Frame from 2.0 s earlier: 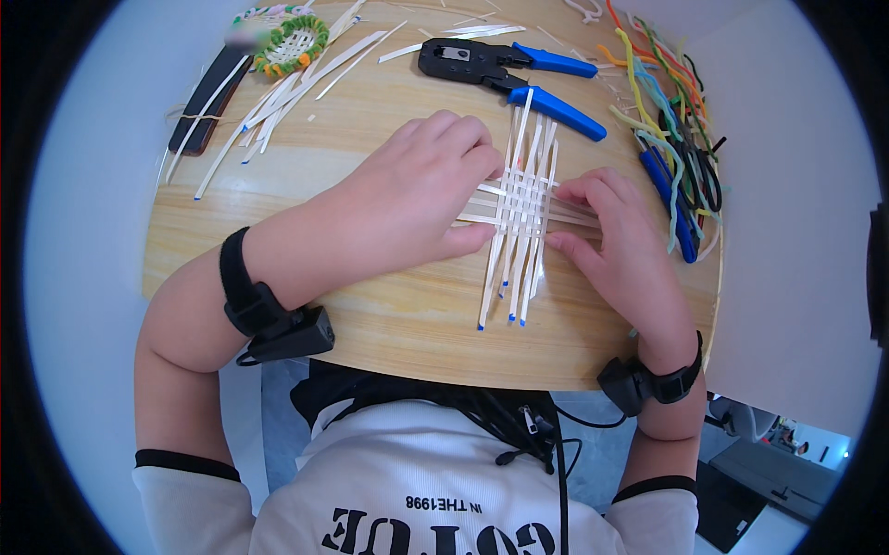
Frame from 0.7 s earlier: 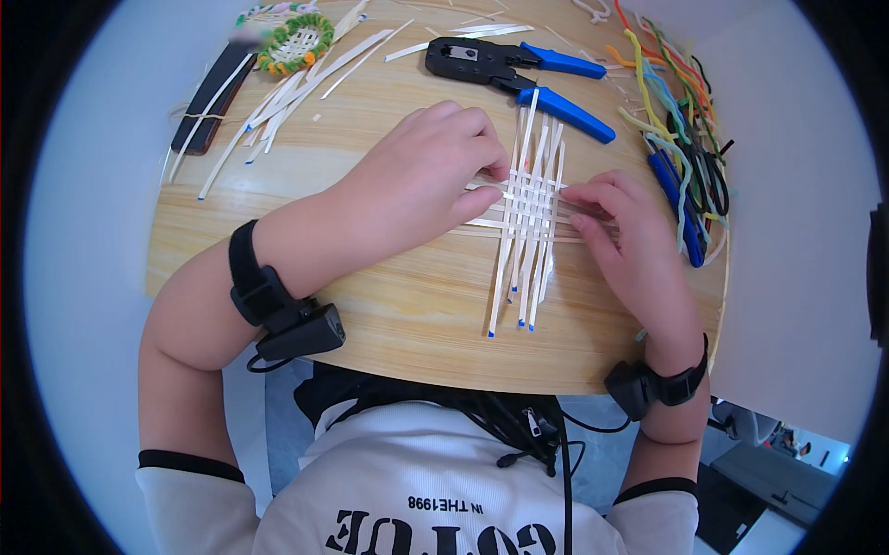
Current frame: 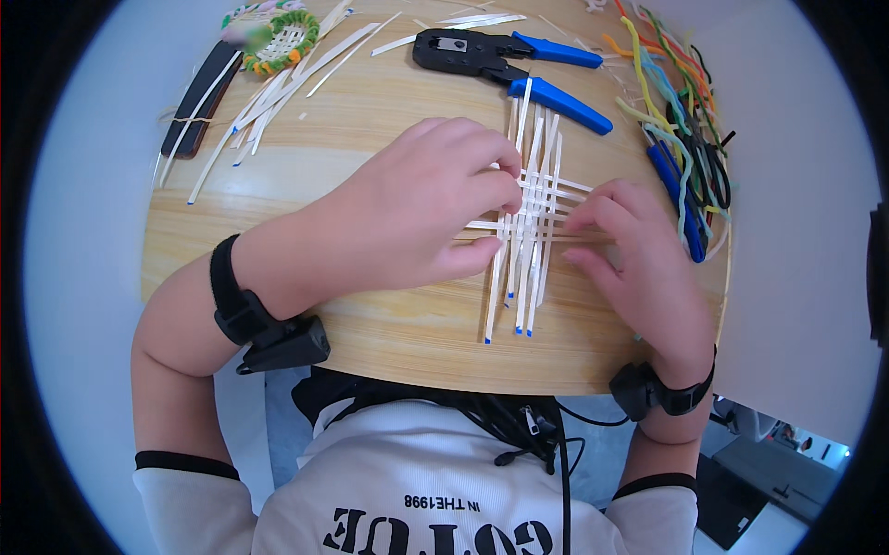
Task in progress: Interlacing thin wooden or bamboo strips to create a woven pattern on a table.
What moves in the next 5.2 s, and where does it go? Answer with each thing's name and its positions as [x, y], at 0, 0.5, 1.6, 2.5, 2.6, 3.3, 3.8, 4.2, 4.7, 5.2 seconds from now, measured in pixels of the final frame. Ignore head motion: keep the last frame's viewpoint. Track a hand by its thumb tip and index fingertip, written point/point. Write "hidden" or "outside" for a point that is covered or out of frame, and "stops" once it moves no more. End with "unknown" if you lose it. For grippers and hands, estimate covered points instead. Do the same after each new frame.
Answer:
left hand: [483, 236]/[504, 204] [475, 236]/[493, 203] [477, 221]/[498, 157] [478, 215]/[500, 154] [478, 215]/[500, 154] [477, 217]/[500, 154] [475, 222]/[498, 159] [476, 221]/[499, 156] [478, 223]/[496, 162] [473, 226]/[493, 166]
right hand: [575, 255]/[580, 227] [567, 251]/[571, 237] [560, 250]/[569, 154] [563, 244]/[577, 160] [563, 244]/[576, 161] [566, 243]/[576, 161] [559, 246]/[573, 171] [560, 248]/[574, 178] [557, 247]/[571, 186] [562, 254]/[571, 192]

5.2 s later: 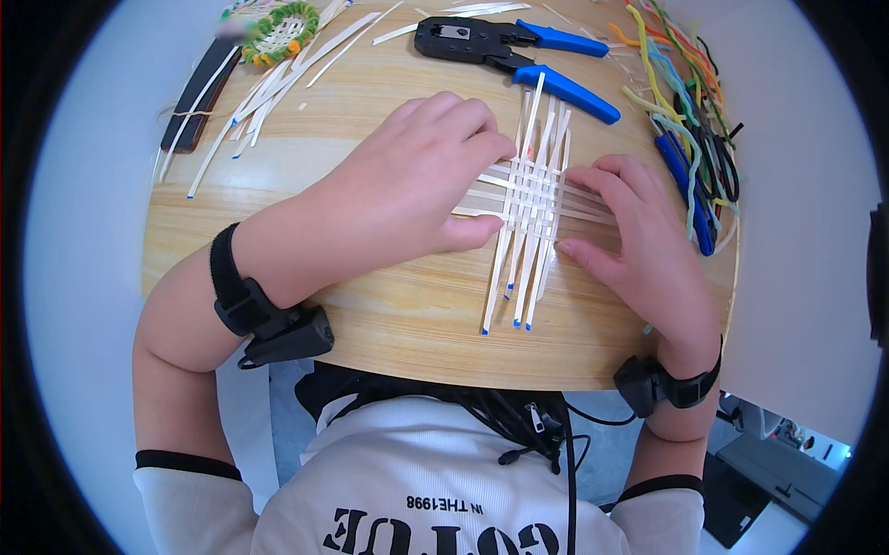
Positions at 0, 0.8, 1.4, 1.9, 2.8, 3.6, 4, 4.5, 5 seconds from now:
left hand: [480, 216]/[500, 156] [484, 220]/[506, 164] [484, 223]/[504, 163] [479, 226]/[501, 159] [481, 229]/[495, 175] [481, 223]/[492, 174] [485, 225]/[492, 177] [485, 229]/[491, 178] [477, 227]/[482, 186]
right hand: [571, 246]/[579, 183] [569, 242]/[577, 182] [569, 242]/[577, 183] [569, 249]/[575, 177] [571, 245]/[573, 177] [573, 240]/[579, 187] [567, 238]/[577, 194] [575, 252]/[583, 214] [578, 250]/[585, 214]

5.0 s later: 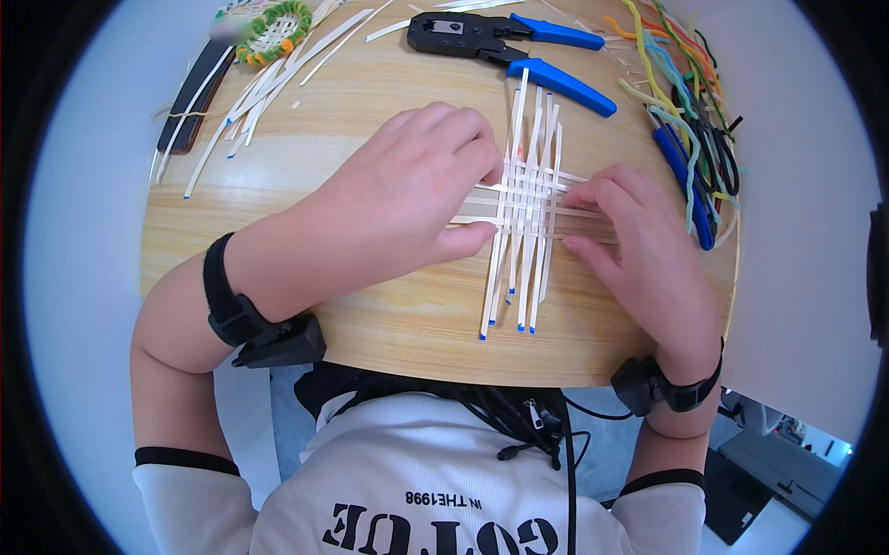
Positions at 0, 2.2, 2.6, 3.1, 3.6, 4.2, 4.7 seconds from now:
woven bamboo strip lattice: [526, 200] [527, 208] [527, 206] [528, 205] [532, 213] [516, 190] [509, 177]
left hand: [472, 222]/[476, 180] [481, 259]/[498, 250] [465, 204]/[485, 207] [460, 203]/[493, 200] [471, 242]/[526, 185] [461, 207]/[526, 160] [439, 93]/[444, 78]

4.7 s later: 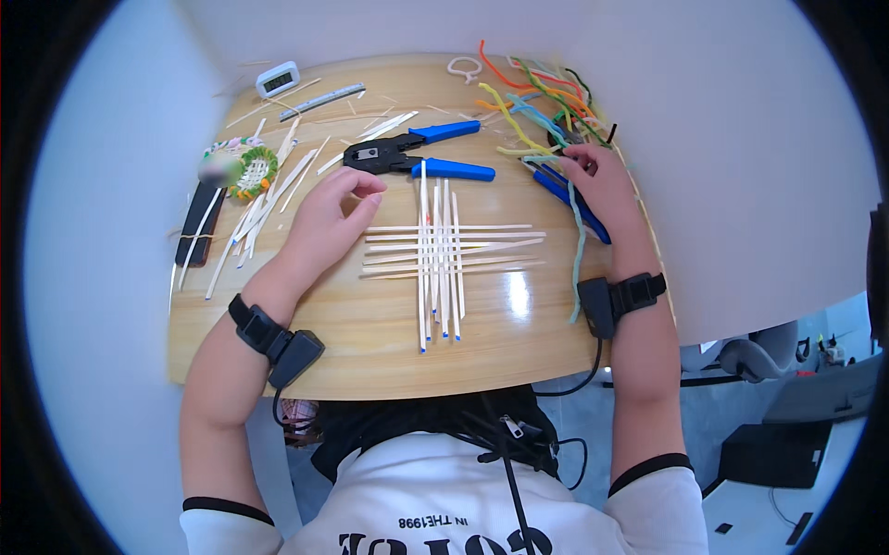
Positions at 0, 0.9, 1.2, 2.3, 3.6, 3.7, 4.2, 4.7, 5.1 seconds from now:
woven bamboo strip lattice: [439, 250] [449, 253] [447, 262] [445, 283] [451, 270] [448, 270] [448, 271] stops
left hand: [375, 203]/[376, 191] [412, 239]/[410, 223] [412, 249]/[418, 233] [426, 253]/[417, 256] [419, 281]/[414, 248] [417, 279]/[412, 247] [414, 276]/[414, 247] [416, 278]/[412, 253] [412, 285]/[397, 262]
right hand: [564, 158]/[570, 154] [489, 209]/[492, 206] [465, 220]/[468, 218] [438, 246]/[432, 229] [464, 240]/[467, 221] [475, 237]/[481, 214] [484, 261]/[481, 241] [483, 259]/[480, 243] [484, 234]/[483, 217]

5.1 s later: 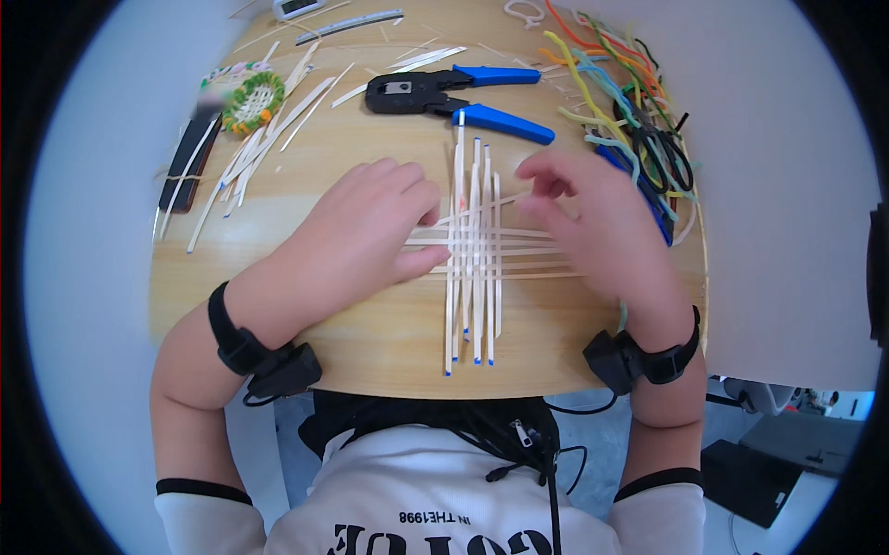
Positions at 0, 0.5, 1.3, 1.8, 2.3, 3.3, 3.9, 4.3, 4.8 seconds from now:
woven bamboo strip lattice: [475, 250] [480, 242] [471, 236] [470, 237] [471, 209] [471, 211] stops
left hand: [433, 254]/[419, 224] [439, 234]/[430, 213] [434, 216]/[435, 205] [437, 212]/[441, 199] [436, 251]/[439, 188] stops
right hand: [531, 206]/[532, 185] [600, 144]/[602, 125] [522, 201]/[521, 189] [513, 277]/[510, 198] [507, 239]/[496, 170] [511, 243]/[500, 171] [509, 241]/[501, 182] stops

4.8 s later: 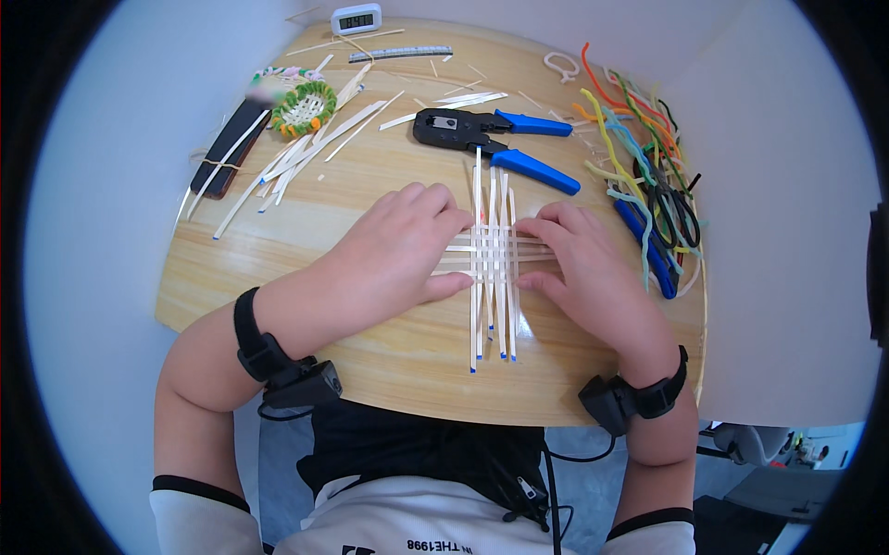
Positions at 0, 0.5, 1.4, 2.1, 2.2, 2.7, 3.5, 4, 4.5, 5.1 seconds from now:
left hand: [455, 280]/[464, 228] [449, 286]/[461, 234] [452, 285]/[461, 235] [446, 290]/[459, 222] [448, 297]/[470, 227] [442, 287]/[464, 239] stops

